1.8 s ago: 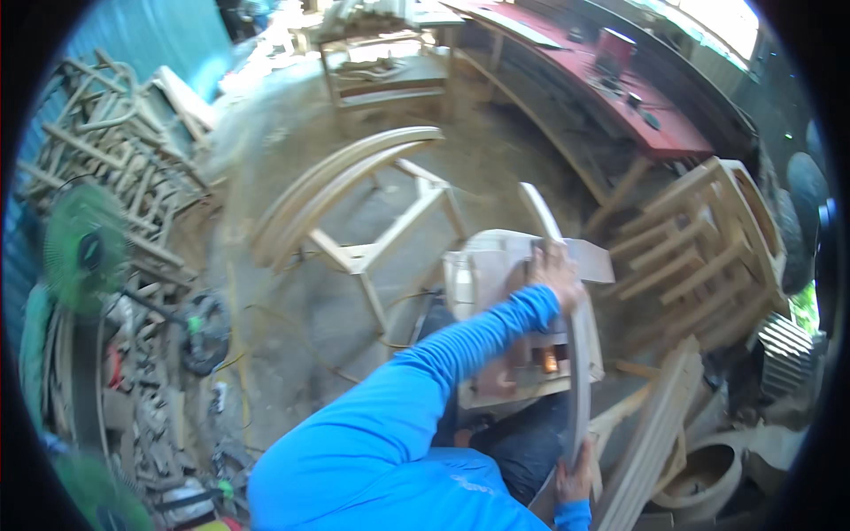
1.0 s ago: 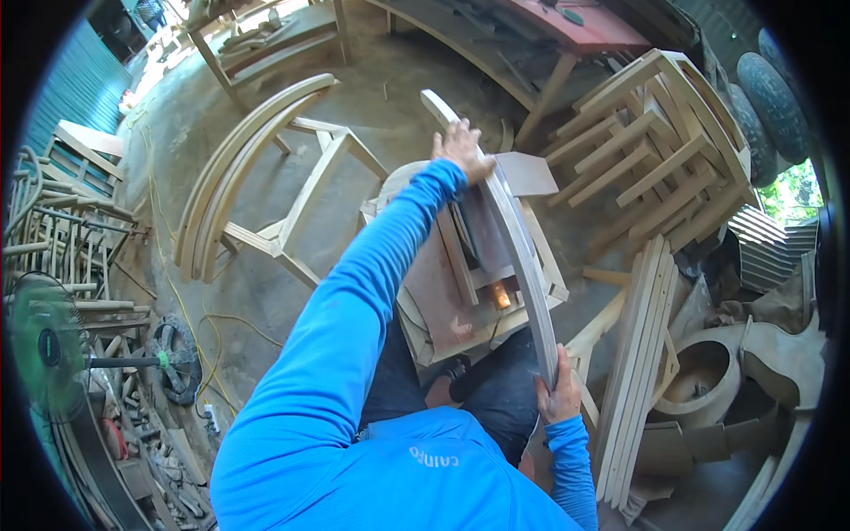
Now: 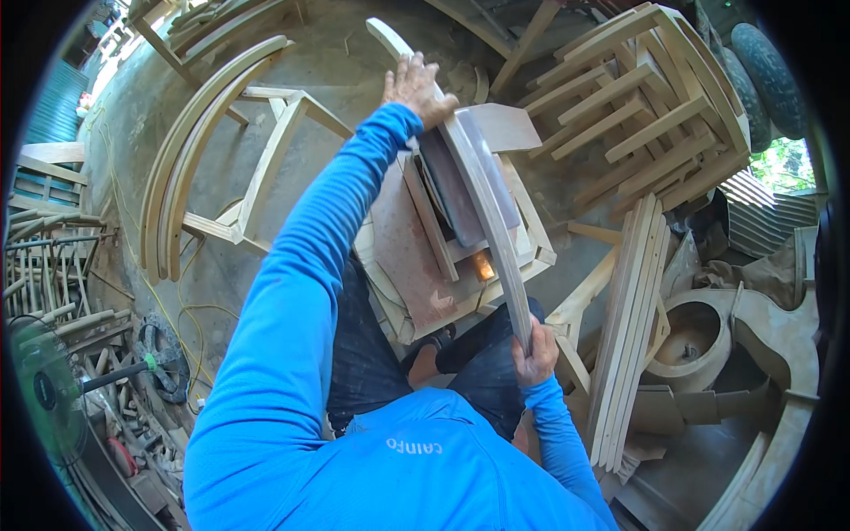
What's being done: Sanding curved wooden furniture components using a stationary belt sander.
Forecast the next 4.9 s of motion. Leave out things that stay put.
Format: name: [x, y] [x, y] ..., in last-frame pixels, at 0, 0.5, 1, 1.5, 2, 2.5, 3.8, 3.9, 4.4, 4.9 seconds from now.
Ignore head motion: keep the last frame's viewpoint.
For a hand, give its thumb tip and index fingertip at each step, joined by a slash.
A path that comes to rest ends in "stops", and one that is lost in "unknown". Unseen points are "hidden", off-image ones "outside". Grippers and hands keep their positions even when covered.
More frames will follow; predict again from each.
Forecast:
curved wooden rail: [474, 173] [440, 132] [496, 242] [478, 200] [461, 123] [423, 115] [509, 242] [491, 203] [437, 115] [479, 196]
left hand: [450, 100]/[432, 65] [398, 47]/[375, 24] [492, 200]/[473, 144] [468, 146]/[445, 97] [438, 65]/[425, 30] [390, 43]/[373, 32] [518, 232]/[506, 179] [501, 185]/[482, 136] [404, 50]/[381, 31] [469, 148]/[445, 103]
right hand: [518, 338]/[531, 315] [476, 230]/[490, 200] [525, 379]/[538, 361] [515, 343]/[528, 322] [489, 230]/[502, 199] [452, 203]/[466, 169] [536, 364]/[546, 347] [531, 344]/[543, 326] [471, 196]/[484, 171] [515, 323]/[527, 303]

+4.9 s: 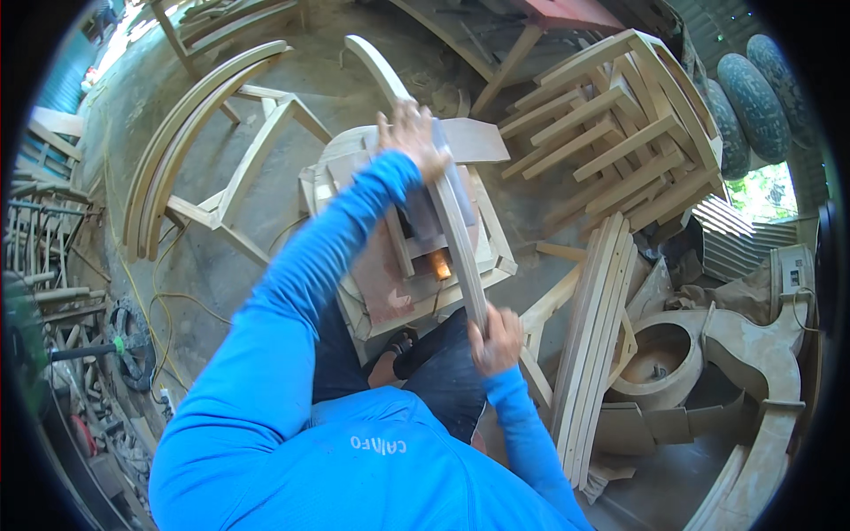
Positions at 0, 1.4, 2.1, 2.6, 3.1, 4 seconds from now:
curved wooden rail: [444, 196] [406, 95] [473, 241] [503, 180] [607, 415] [602, 294]
left hand: [439, 153]/[422, 111] [403, 76]/[383, 62] [489, 270]/[466, 204] [536, 257]/[507, 224] [569, 378]/[611, 375] [500, 211]/[498, 189]
right hand: [472, 323]/[485, 303] [416, 123]/[425, 113] [494, 389]/[505, 367] [494, 410]/[520, 393] [716, 482]/[718, 452] [776, 399]/[750, 404]

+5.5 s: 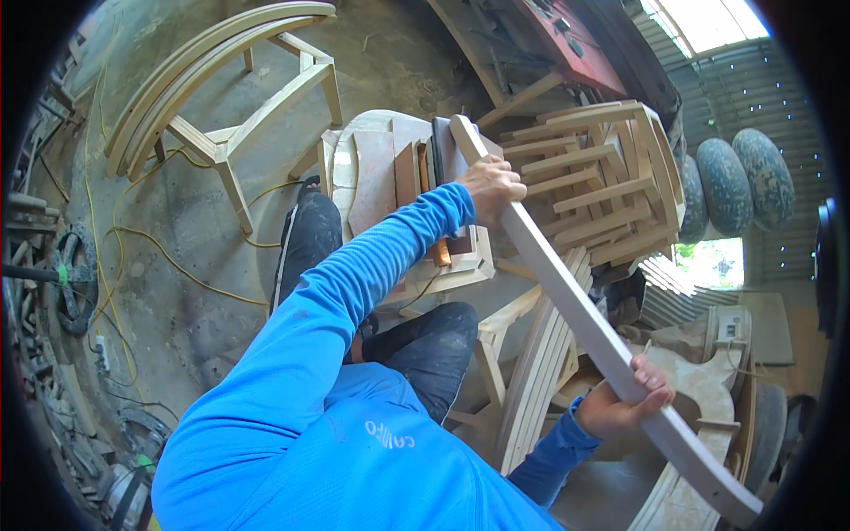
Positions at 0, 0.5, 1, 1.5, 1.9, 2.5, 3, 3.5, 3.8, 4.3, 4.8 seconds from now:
curved wooden rail: [578, 308] [580, 323] [530, 305] [516, 347] [505, 277] [510, 324] [504, 287] [478, 199] [468, 153] [465, 118] [470, 123]
left hand: [505, 218]/[513, 204] [532, 264]/[521, 234] [493, 174]/[488, 140] [495, 245]/[495, 200] [471, 146]/[476, 114] [475, 189]/[478, 152] [475, 168]/[477, 133] [461, 89]/[469, 61] [457, 52]/[461, 20] [469, 36]/[467, 0] [469, 44]/[472, 10]
right hand: [672, 394]/[661, 393] [738, 500]/[738, 492] [605, 463]/[602, 456] outside/[600, 519] [572, 487]/[567, 471] [557, 521]/[574, 512] [559, 493]/[570, 475] [514, 404]/[526, 386] [500, 343]/[512, 326] [466, 218]/[483, 207] [463, 234]/[482, 223]

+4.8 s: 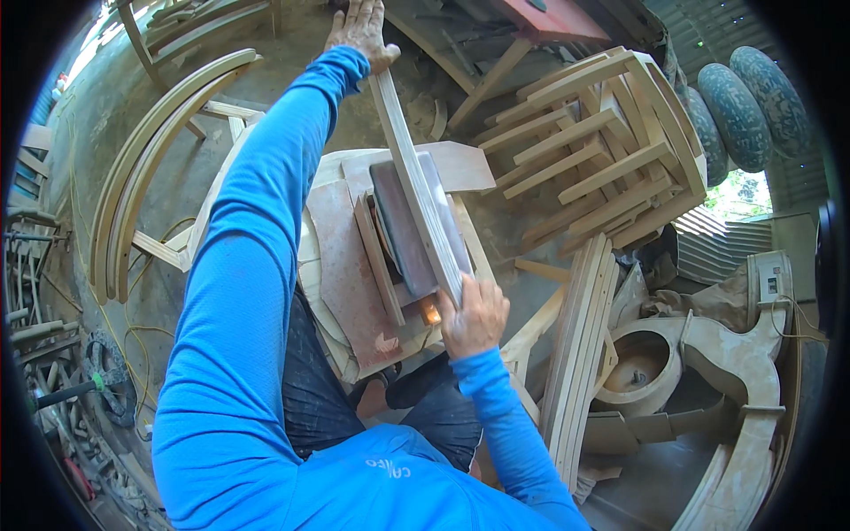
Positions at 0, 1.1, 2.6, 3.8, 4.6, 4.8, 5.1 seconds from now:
curved wooden rail: [404, 149] [453, 275] [383, 127] [502, 366] [397, 156] [389, 119] [397, 140]
left hand: [378, 39]/outside [448, 224]/[425, 171] [377, 43]/[344, 20] [506, 314]/[481, 253] [373, 55]/[353, 14] [386, 44]/outside [378, 62]/[354, 25]
right hand: [434, 293]/[454, 273] [554, 472]/[566, 448] [407, 225]/[426, 196] outside/[600, 514] [445, 283]/[460, 255] [415, 218]/[434, 194] [403, 216]/[424, 188]

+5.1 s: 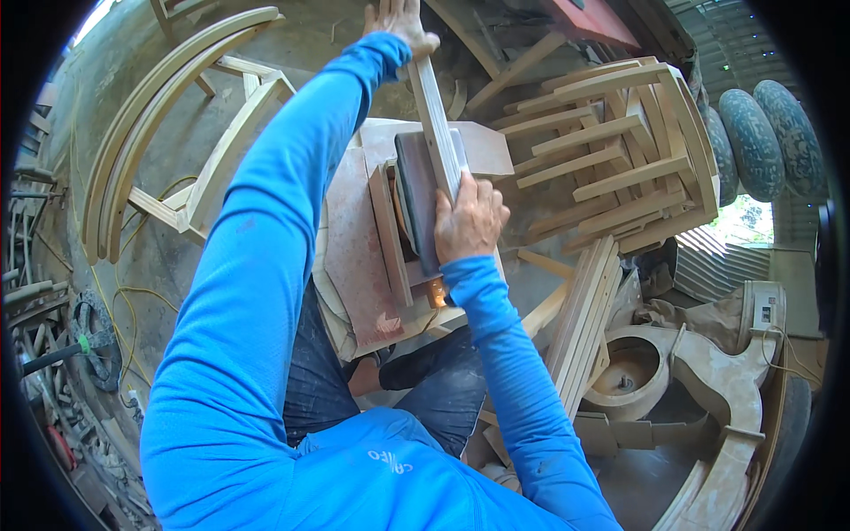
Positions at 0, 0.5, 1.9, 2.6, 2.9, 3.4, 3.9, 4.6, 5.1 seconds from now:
curved wooden rail: [433, 117] [465, 269] [576, 393] [495, 298] [532, 376] [509, 376] [505, 354] [469, 225] [481, 269]
left hand: [421, 36]/outside [486, 307]/[471, 237] [515, 241]/[484, 186] [441, 108]/[421, 62] [508, 284]/[486, 222] [475, 318]/[499, 302] [480, 335]/[497, 321] [471, 147]/[448, 108] [487, 186]/[462, 152]
right hand: [431, 196]/[457, 170] [504, 449]/[522, 427] unknown

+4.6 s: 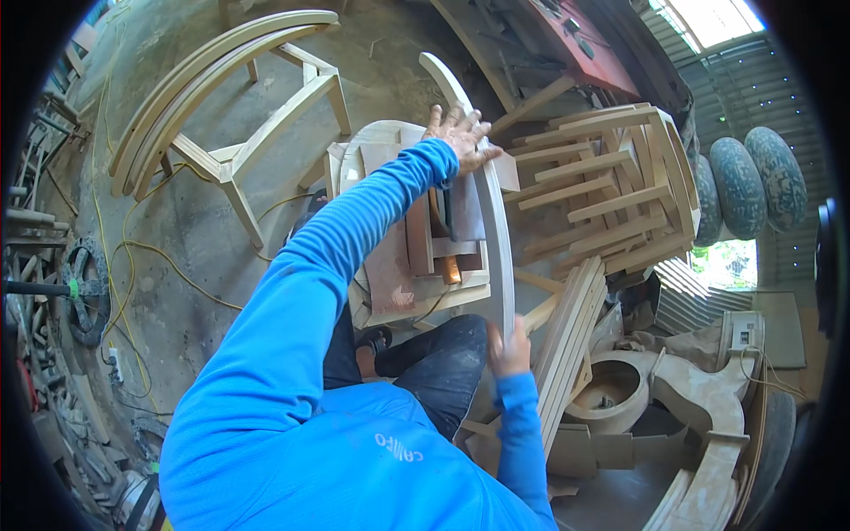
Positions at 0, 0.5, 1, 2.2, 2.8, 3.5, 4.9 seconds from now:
curved wooden rail: [493, 212] [498, 250] [515, 296] [528, 314] [537, 261] [487, 190] [682, 309]
left hand: [502, 152]/[485, 124] [511, 181]/[493, 157] [519, 209]/[506, 191] [546, 278]/[540, 226] [533, 249]/[519, 204] [487, 295]/[481, 250] [628, 274]/[627, 249]
right hand: [491, 322]/[503, 316] [499, 401]/[509, 391] [536, 464]/[555, 452] [493, 461]/[492, 456] [536, 392]/[530, 396] [491, 287]/[480, 293] unknown

